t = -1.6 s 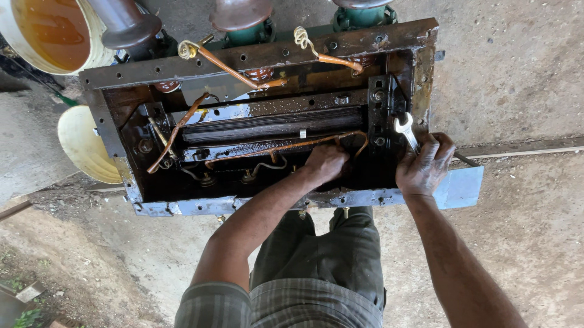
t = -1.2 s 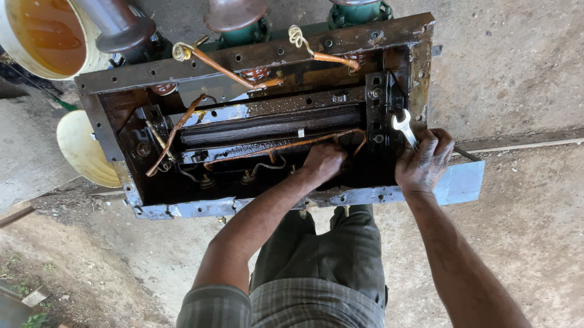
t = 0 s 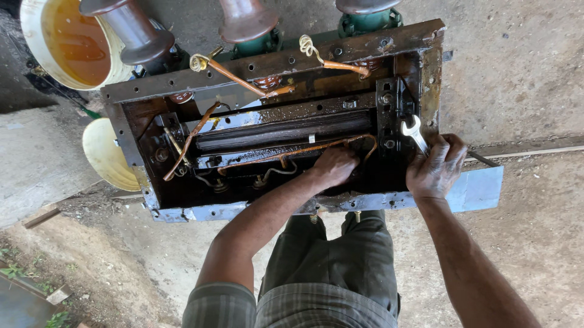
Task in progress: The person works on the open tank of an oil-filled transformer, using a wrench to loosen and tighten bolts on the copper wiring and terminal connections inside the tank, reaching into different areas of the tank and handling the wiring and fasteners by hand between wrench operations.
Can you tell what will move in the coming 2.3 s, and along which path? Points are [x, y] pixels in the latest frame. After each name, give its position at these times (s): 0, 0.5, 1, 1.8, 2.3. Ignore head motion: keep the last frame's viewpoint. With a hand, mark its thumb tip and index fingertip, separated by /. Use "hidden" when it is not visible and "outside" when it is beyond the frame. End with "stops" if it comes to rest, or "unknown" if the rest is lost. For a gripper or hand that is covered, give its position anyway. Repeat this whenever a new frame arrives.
left hand: [348, 160]/[354, 157] [348, 157]/[352, 151] [331, 151]/[331, 159] [346, 167]/[346, 170] [323, 172]/[332, 161]

